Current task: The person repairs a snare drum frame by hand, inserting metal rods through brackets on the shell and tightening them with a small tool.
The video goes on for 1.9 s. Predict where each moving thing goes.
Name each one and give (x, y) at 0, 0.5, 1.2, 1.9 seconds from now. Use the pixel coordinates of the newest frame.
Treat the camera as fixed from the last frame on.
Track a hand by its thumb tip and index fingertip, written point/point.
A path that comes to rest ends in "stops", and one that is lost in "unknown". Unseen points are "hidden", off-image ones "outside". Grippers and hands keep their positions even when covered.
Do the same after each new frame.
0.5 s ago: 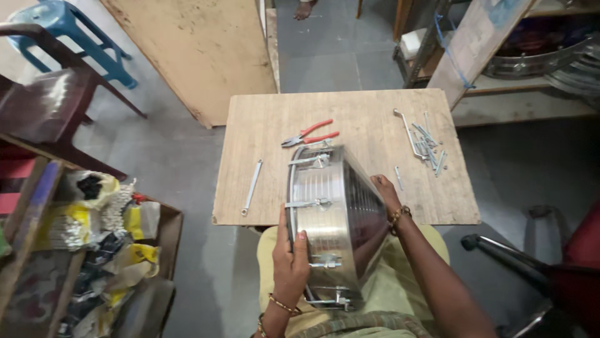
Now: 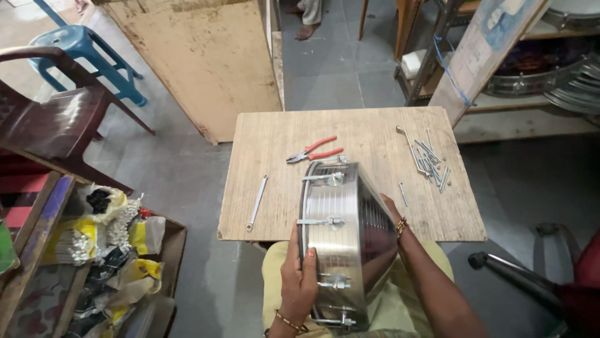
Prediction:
shiny steel drum shell with brackets: (345, 242) (348, 241) (353, 213) (329, 216)
left hand: (310, 251)/(296, 223) (313, 258)/(294, 227) (321, 255)/(303, 225) (310, 227)/(284, 196)
right hand: (366, 187)/(358, 187) (366, 163)/(365, 169) (383, 143)/(380, 146) (357, 206)/(354, 199)

